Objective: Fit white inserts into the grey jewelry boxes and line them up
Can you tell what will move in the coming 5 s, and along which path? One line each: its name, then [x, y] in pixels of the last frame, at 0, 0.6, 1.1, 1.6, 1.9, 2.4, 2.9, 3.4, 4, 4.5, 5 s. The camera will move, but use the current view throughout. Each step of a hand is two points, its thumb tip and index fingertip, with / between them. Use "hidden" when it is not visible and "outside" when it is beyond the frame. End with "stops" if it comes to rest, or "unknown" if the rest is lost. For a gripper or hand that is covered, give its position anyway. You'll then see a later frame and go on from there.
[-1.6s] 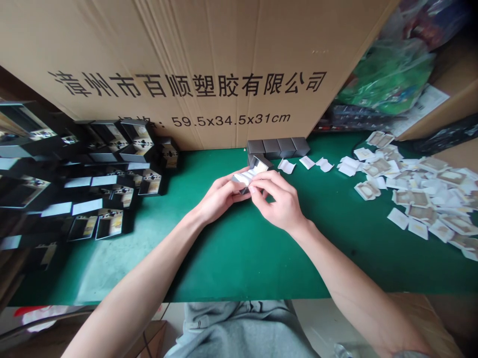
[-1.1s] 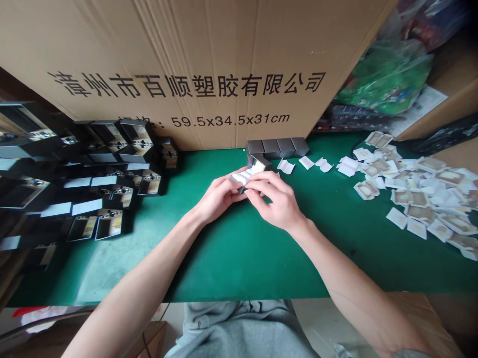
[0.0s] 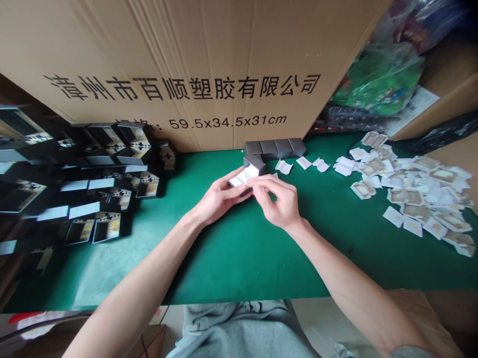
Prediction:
grey hinged jewelry box: [246, 174] [241, 173] [244, 181] [246, 185] [244, 185] [241, 183] [246, 183] [245, 181] [247, 181] [245, 179] [241, 177]
white box base insert: [240, 180] [238, 179] [243, 188] [245, 195] [245, 194] [244, 192] [246, 192] [246, 189] [246, 190] [245, 188] [242, 184]
left hand: [245, 186]/[250, 167] [246, 191]/[243, 169] [245, 182]/[251, 178] [247, 184]/[255, 180] [245, 183]/[252, 178] [243, 182]/[250, 176] [246, 183]/[252, 178] [246, 182]/[250, 175] [245, 184]/[251, 177] [245, 181]/[248, 179] [241, 177]/[242, 177]
right hand: [257, 189]/[247, 190] [253, 179]/[257, 198] [247, 182]/[247, 191] [250, 183]/[254, 194] [252, 181]/[252, 193] [251, 179]/[249, 192] [249, 181]/[247, 184] [249, 179]/[245, 182] [249, 181]/[245, 179] [250, 180]/[245, 178] [246, 187]/[245, 169]

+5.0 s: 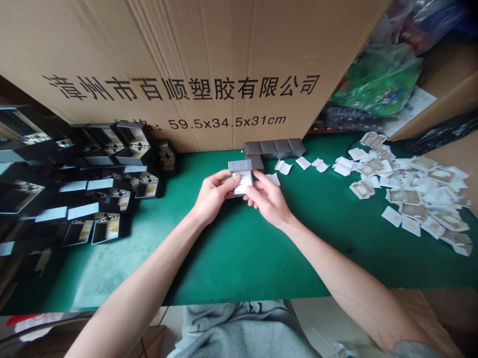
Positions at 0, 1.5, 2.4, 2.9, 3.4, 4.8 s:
grey hinged jewelry box: [240, 177] [227, 170] [230, 172] stops
white box base insert: [242, 184] [229, 177] stops
white box lid insert: [302, 162] [302, 162] [300, 162] [300, 162] [239, 191] [247, 179]
left hand: [241, 178]/[241, 177] [227, 171]/[225, 179] stops
right hand: [246, 187]/[245, 169] [271, 175]/[272, 165] [298, 165]/[299, 158] [307, 159]/[301, 155] [248, 186]/[244, 181] [252, 182]/[253, 168]

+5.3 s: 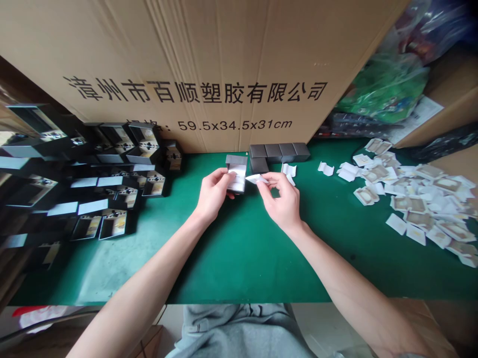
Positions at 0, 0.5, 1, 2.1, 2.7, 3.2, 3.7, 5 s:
grey hinged jewelry box: [236, 174] [251, 181] [252, 182] [255, 188] [259, 192] [264, 189] [264, 188] [260, 182]
white box base insert: [236, 181] [248, 190] [251, 192] [253, 197] [253, 202] [258, 199] [259, 197] [253, 189]
white box lid insert: [255, 179] [251, 181] [251, 181] [256, 184] [256, 189] [268, 181] [270, 179] [265, 176]
left hand: [238, 174]/[236, 180] [251, 181]/[249, 180] [255, 186]/[252, 183] [256, 192]/[254, 185] [256, 196]/[257, 190] [262, 196]/[260, 194] [263, 200]/[259, 197] [254, 181]/[251, 188]

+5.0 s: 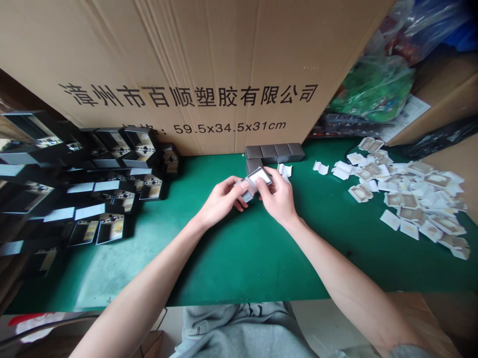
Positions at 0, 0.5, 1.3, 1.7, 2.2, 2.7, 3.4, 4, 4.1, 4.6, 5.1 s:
left hand: [249, 182]/[247, 189] [244, 178]/[243, 188] [245, 177]/[243, 189] [242, 175]/[242, 188] [241, 175]/[243, 187] [237, 170]/[251, 189] [245, 178]/[249, 181] [250, 185]/[249, 185] [249, 185]/[248, 185] [249, 182]/[247, 182] [246, 179]/[245, 175]
right hand: [258, 178]/[259, 171] [256, 180]/[258, 165] [254, 180]/[256, 167] [253, 184]/[255, 167] [255, 181]/[255, 165] [259, 178]/[257, 158] [261, 173]/[263, 159] [259, 177]/[259, 165] [258, 178]/[258, 166] [261, 174]/[260, 166] [263, 174]/[261, 163]

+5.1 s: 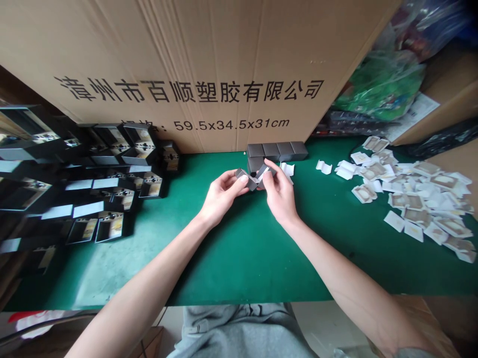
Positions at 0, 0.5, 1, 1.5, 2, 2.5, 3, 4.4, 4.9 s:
grey hinged jewelry box: [252, 178] [253, 179] [257, 181] [258, 184] [256, 183] [256, 186] [254, 190] [253, 192] [253, 194]
left hand: [248, 177]/[246, 174] [249, 181]/[246, 175] [256, 189]/[249, 181] [260, 197]/[252, 188] [255, 187]/[251, 178] [256, 190]/[254, 184] [255, 193]/[254, 190] [257, 193]/[253, 187] [258, 195]/[253, 186]
right hand: [265, 172]/[263, 161] [260, 174]/[262, 165] [269, 171]/[266, 164] [275, 169]/[266, 163] [275, 169]/[265, 164] [270, 172]/[262, 169] [264, 175]/[258, 174] [259, 178]/[255, 176] [257, 180]/[252, 178]

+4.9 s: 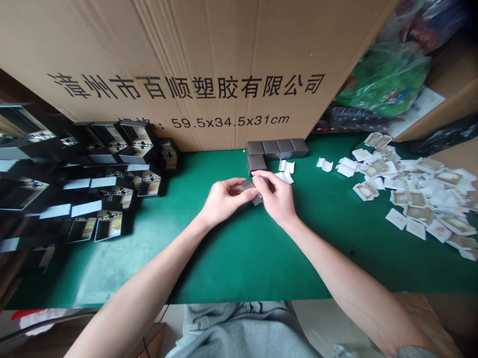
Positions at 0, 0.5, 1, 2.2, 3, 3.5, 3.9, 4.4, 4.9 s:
grey hinged jewelry box: [252, 192] [253, 192] [253, 193] [244, 192] stops
left hand: [257, 194]/[252, 184] [258, 196]/[253, 186] [258, 195]/[254, 186] [261, 208]/[248, 191] [262, 202]/[253, 183] [261, 195]/[257, 176] stops
right hand: [256, 178]/[251, 176] [255, 179]/[252, 176] [254, 179]/[252, 177] [251, 186]/[246, 177] [251, 182]/[248, 177] [250, 179]/[248, 182] [250, 182]/[243, 181] stops

